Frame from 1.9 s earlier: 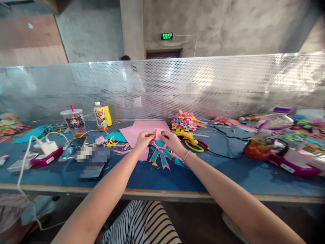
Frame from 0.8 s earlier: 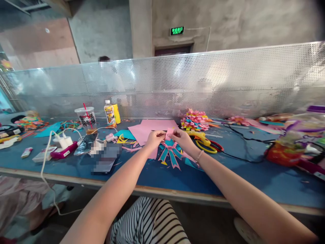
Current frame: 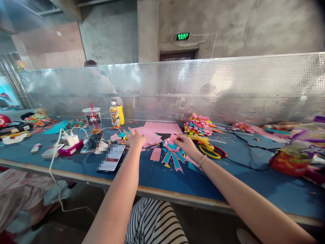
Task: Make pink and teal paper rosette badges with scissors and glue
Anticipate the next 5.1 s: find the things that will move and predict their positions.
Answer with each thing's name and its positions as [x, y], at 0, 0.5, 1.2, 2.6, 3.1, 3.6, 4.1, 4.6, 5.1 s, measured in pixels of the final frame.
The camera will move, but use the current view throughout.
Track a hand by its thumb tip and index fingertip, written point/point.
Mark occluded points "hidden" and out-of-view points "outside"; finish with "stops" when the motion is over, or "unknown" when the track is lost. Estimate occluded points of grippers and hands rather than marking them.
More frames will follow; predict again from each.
pink paper strip: [173, 138] [173, 137] [174, 136] [168, 132] [166, 132] [168, 136] [169, 136] stops
yellow hot glue gun: [202, 140] [202, 140] [202, 140] [200, 138] [202, 133] [189, 127] [188, 127] [190, 128] [213, 142]
left hand: [144, 134]/[136, 130] [171, 138]/[167, 138] [172, 141]/[169, 142] [170, 135]/[166, 137] [166, 136]/[163, 137] [167, 138]/[165, 140] [167, 138]/[165, 140] [167, 136]/[164, 137] [171, 138]/[165, 137]
right hand: [171, 139]/[177, 142] [172, 138]/[177, 142] [173, 137]/[175, 140] [197, 138]/[203, 139] [202, 139]/[201, 137] [189, 134]/[193, 132] [191, 134]/[193, 133] [192, 135]/[195, 132] [183, 137]/[183, 138]

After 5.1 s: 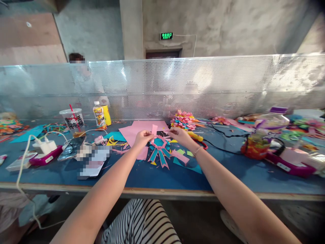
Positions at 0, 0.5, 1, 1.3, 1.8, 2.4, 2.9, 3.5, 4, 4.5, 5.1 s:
pink and teal paper rosette: [159, 148] [159, 148] [161, 146] [158, 140] [158, 139] [158, 140] [158, 139] [157, 139] [157, 138] [154, 131] [152, 129]
pink paper strip: [154, 130] [162, 129] [166, 129] [173, 124] [181, 122] [179, 120] [173, 127] hidden hidden hidden hidden
left hand: [156, 135]/[151, 134] [157, 138]/[152, 137] [156, 140]/[152, 138] [154, 136]/[149, 130] [154, 134]/[149, 127] [156, 136]/[151, 127] [156, 135]/[151, 128] [156, 134]/[150, 128] [155, 134]/[149, 129] [151, 133]/[146, 128] [155, 136]/[148, 130]
right hand: [168, 133]/[168, 133] [162, 133]/[164, 135] [165, 134]/[167, 136] [172, 128]/[175, 128] [179, 125]/[182, 124] [181, 121]/[183, 119] [170, 130]/[172, 129] [168, 132]/[168, 131] [170, 130]/[169, 128] [166, 138]/[160, 137] [162, 140]/[156, 138]

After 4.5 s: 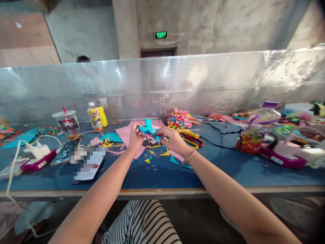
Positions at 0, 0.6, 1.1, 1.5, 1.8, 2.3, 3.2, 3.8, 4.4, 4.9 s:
pink and teal paper rosette: [149, 131] [148, 128] [151, 130] [151, 132] [151, 132] [150, 131] [149, 132] [158, 131] [159, 152] [159, 152]
left hand: [147, 133]/[142, 127] [150, 136]/[144, 130] [151, 134]/[143, 124] [152, 133]/[143, 123] [152, 133]/[143, 123] [151, 132]/[142, 123] [146, 135]/[146, 130] [133, 123]/[134, 124] [140, 143]/[136, 140] [135, 136]/[136, 137]
right hand: [162, 138]/[155, 136] [158, 140]/[151, 137] [158, 135]/[156, 127] [161, 133]/[160, 125] [164, 131]/[162, 126] [161, 136]/[159, 126] [162, 143]/[154, 133] [169, 124]/[171, 121] [171, 136]/[168, 136] [188, 136]/[194, 134]

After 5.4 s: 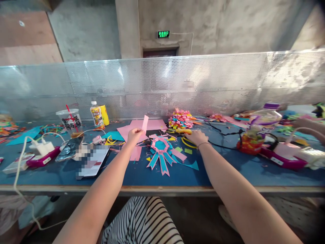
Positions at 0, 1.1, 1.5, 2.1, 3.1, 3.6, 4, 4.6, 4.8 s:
pink paper strip: [145, 125] [156, 133] [156, 133] [154, 133] [152, 127] [154, 126] [152, 127] [155, 131] [155, 130]
yellow hot glue gun: [185, 132] [175, 115] [174, 115] [175, 115] [196, 132] [200, 135] stops
left hand: [144, 131]/[143, 132] [153, 139]/[156, 134] [154, 140]/[156, 134] [153, 138]/[155, 133] [151, 135]/[151, 130] [155, 133]/[153, 131] [153, 129]/[151, 128] [152, 133]/[154, 130] [154, 133]/[155, 130]
right hand: [185, 134]/[193, 133] [179, 123]/[183, 114] [179, 123]/[182, 114] [179, 123]/[182, 114] [189, 130]/[191, 123] [160, 132]/[155, 133] [156, 135]/[153, 136] [157, 132]/[157, 134] [156, 132]/[158, 135]

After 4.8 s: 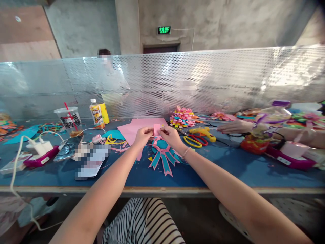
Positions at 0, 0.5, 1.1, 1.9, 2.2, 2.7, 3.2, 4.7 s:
pink paper strip: [157, 129] [158, 130] [160, 129] [161, 130] [162, 131] [162, 130] [162, 130] [147, 124]
left hand: [156, 132]/[157, 129] [156, 132]/[156, 130] [159, 134]/[157, 136] [160, 136]/[159, 137] [160, 136]/[158, 137] [160, 136]/[159, 137] [162, 137]/[161, 137] [147, 127]/[141, 126]
right hand: [158, 131]/[159, 134] [159, 130]/[161, 133] [161, 128]/[163, 130] [161, 129]/[163, 130] [161, 129]/[163, 131] [161, 129]/[164, 131] [161, 129]/[164, 130] [172, 131]/[172, 131]

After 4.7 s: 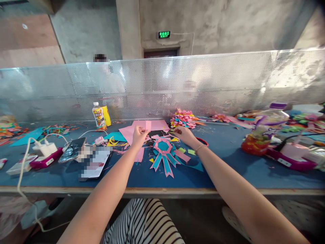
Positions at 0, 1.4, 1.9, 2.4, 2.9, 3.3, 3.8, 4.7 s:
pink and teal paper rosette: [164, 152] [164, 152] [164, 152] [164, 152] [164, 152] [164, 152] [161, 150] [157, 145]
pink paper strip: [148, 126] [151, 129] [152, 130] [152, 130] [157, 132] [162, 134] [167, 134] [173, 131]
left hand: [148, 129]/[143, 128] [151, 133]/[149, 132] [152, 134]/[150, 133] [152, 134]/[150, 133] [156, 136]/[154, 135] [161, 140]/[158, 138] unknown
right hand: [173, 133]/[173, 133] [170, 139]/[168, 139] [171, 140]/[167, 141] [170, 140]/[167, 141] [164, 135]/[163, 136] [160, 134]/[163, 137] [165, 134]/[167, 136] [172, 130]/[167, 131]

